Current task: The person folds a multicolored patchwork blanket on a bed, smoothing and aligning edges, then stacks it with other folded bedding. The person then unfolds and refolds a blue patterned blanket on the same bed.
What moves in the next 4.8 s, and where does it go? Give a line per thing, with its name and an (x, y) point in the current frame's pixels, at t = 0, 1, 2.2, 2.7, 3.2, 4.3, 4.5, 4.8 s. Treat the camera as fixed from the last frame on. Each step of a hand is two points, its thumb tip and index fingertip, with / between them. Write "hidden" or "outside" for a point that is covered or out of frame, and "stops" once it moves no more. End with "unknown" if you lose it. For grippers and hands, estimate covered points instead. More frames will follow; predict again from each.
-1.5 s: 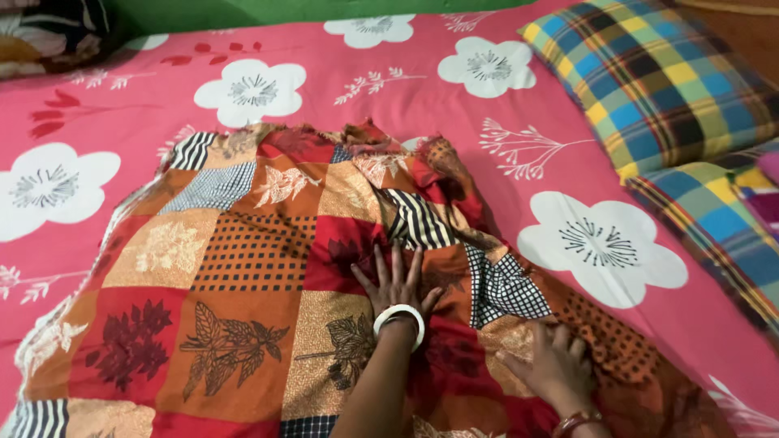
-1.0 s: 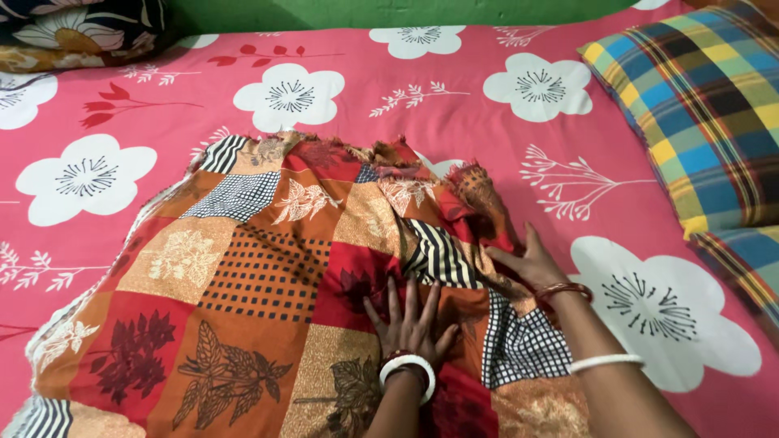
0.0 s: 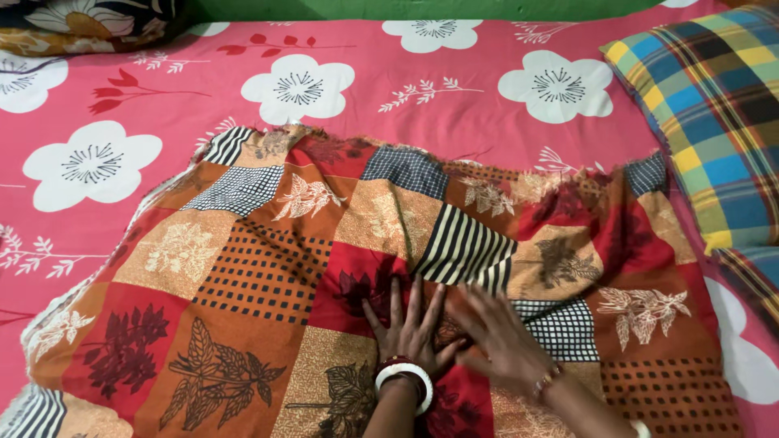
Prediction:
red and orange patchwork blanket: (371, 347) (371, 368) (358, 397) (371, 409) (367, 377) (383, 436) (394, 415) (393, 411)
left hand: (462, 346)/(440, 281) (459, 339)/(428, 275) outside outside outside outside outside outside
right hand: (461, 354)/(451, 300) (630, 339)/(674, 316) outside outside outside outside outside outside

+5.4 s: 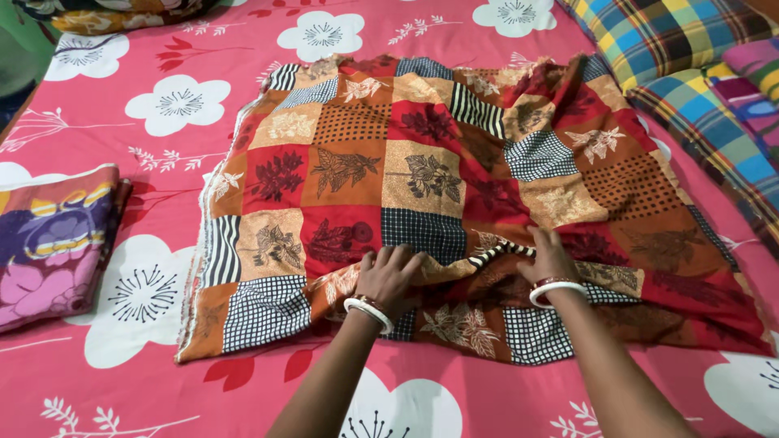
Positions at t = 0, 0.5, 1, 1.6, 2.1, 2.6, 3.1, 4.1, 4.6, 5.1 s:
red and orange patchwork blanket: (453, 201) (451, 193) (451, 201) (425, 208) (432, 203) (426, 209) (437, 210) (460, 194) (430, 194) (419, 191)
left hand: (413, 299)/(418, 257) (405, 223)/(400, 212) (420, 304)/(416, 296) (554, 315)/(555, 300) (563, 371)/(563, 297) (562, 359)/(554, 292) (526, 320)/(511, 271) (394, 328)/(378, 295) (269, 343)/(241, 315) (282, 306)/(258, 306)
right hand: (521, 266)/(530, 231) (611, 197)/(612, 195) (590, 329)/(582, 320) (698, 318)/(760, 327) (714, 289)/(761, 278) (665, 300)/(698, 275) (522, 301)/(537, 272) (543, 280)/(559, 257) (294, 331)/(280, 280) (371, 178)/(386, 178)

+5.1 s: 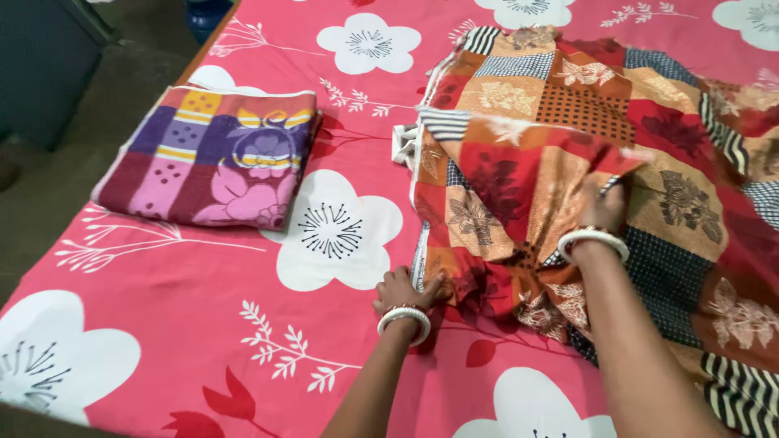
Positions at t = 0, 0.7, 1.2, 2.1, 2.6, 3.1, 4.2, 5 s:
red and orange patchwork blanket: (651, 213) (626, 207) (616, 205) (649, 213) (663, 209) (682, 205) (697, 206) (664, 218)
left hand: (439, 283)/(408, 273) (351, 272)/(343, 267) (365, 263)/(362, 256) (370, 253)/(363, 259) (362, 243)/(345, 243) (366, 165)/(359, 138) (368, 226)/(355, 218) (335, 268)/(316, 268)
right hand: (584, 179)/(592, 184) (574, 171)/(564, 167) (413, 252)/(404, 238) (499, 332)/(505, 289) (590, 345)/(589, 312) (777, 250)/(766, 219) (725, 313)/(714, 293) (598, 356)/(603, 324)

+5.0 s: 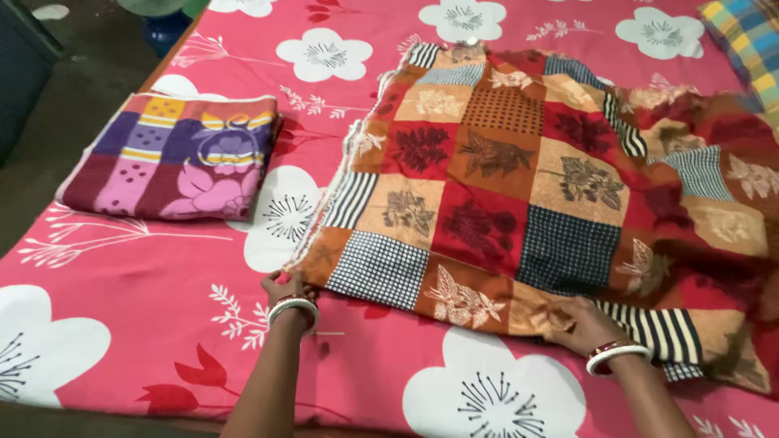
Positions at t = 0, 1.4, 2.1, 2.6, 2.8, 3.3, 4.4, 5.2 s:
red and orange patchwork blanket: (590, 201) (568, 207) (583, 206) (593, 207) (612, 214) (587, 214) (542, 219) (548, 223)
left hand: (303, 271)/(284, 272) (317, 270)/(311, 277) (299, 272)/(288, 276) (339, 261)/(326, 246) (473, 321)/(476, 305) (571, 353)/(572, 328) (636, 358)/(657, 337) (676, 352)/(676, 337)
right hand: (548, 331)/(551, 302) (437, 290)/(431, 280) (576, 265)/(567, 256) (575, 346)/(566, 336) (581, 339)/(574, 328) (680, 376)/(699, 362) (704, 400)/(704, 407) outside

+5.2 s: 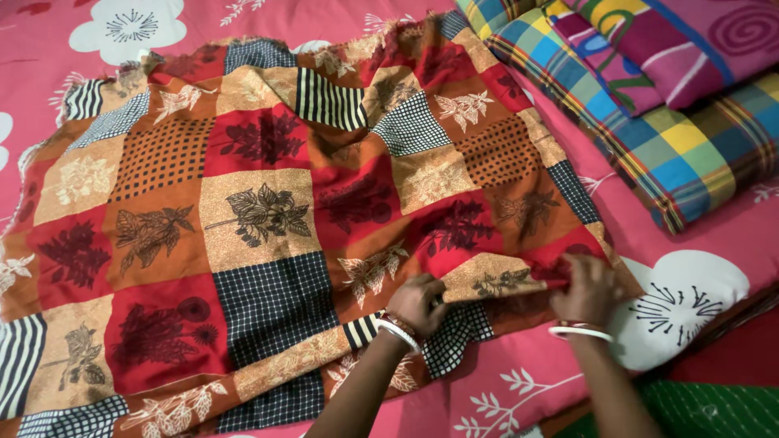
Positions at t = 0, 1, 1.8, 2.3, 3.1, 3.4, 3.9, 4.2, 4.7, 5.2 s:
red and orange patchwork blanket: (298, 231) (300, 226) (299, 225) (300, 228) (308, 221) (299, 229) (300, 225) (301, 223) (306, 220) (314, 214)
left hand: (445, 305)/(443, 289) (447, 279)/(447, 273) (461, 288)/(458, 273) (502, 314)/(507, 321) (495, 346)/(473, 273) (491, 353)/(468, 273) (489, 352)/(467, 271) (489, 355)/(467, 270) (489, 347)/(475, 290) (423, 306)/(418, 296)
right hand: (557, 292)/(567, 257) (582, 298)/(602, 234) (643, 266)/(667, 219) (637, 261)/(652, 235) (513, 292)/(524, 255) (550, 275)/(575, 249) (501, 275)/(517, 244) (570, 261)/(605, 241) (583, 270)/(626, 262) (535, 225)/(550, 227)

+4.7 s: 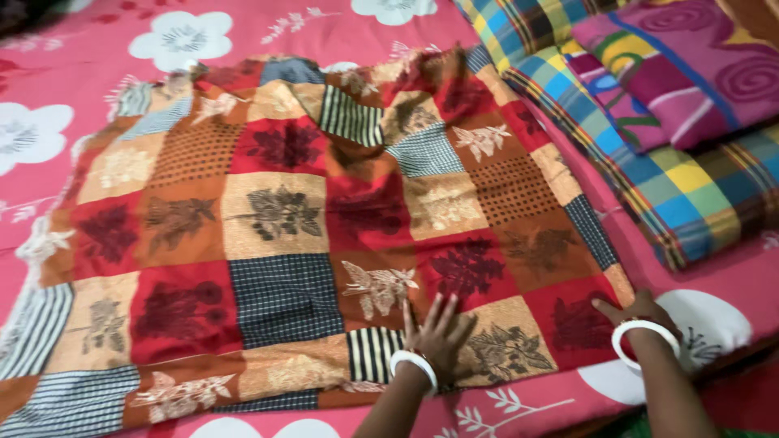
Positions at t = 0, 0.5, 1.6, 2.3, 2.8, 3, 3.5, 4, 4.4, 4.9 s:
red and orange patchwork blanket: (316, 231) (325, 226) (270, 238) (246, 231) (259, 221) (261, 224) (209, 213) (195, 218) (193, 215) (231, 214)
left hand: (485, 372)/(475, 313) (422, 323)/(418, 314) (315, 285)/(323, 284) (323, 279)/(322, 256) (329, 285)/(319, 258) (307, 286)/(303, 260) (159, 299)/(161, 266) (91, 394)/(91, 378) (77, 371)/(78, 358) (101, 378)/(99, 376)
right hand: (590, 303)/(637, 299) (541, 253)/(557, 256) (336, 326)/(338, 293) (324, 212)/(348, 187) (334, 183)/(354, 162) (336, 134)/(343, 155) (188, 102)/(192, 114) (80, 291)/(95, 272) (147, 281)/(158, 251) (195, 320)/(193, 279)

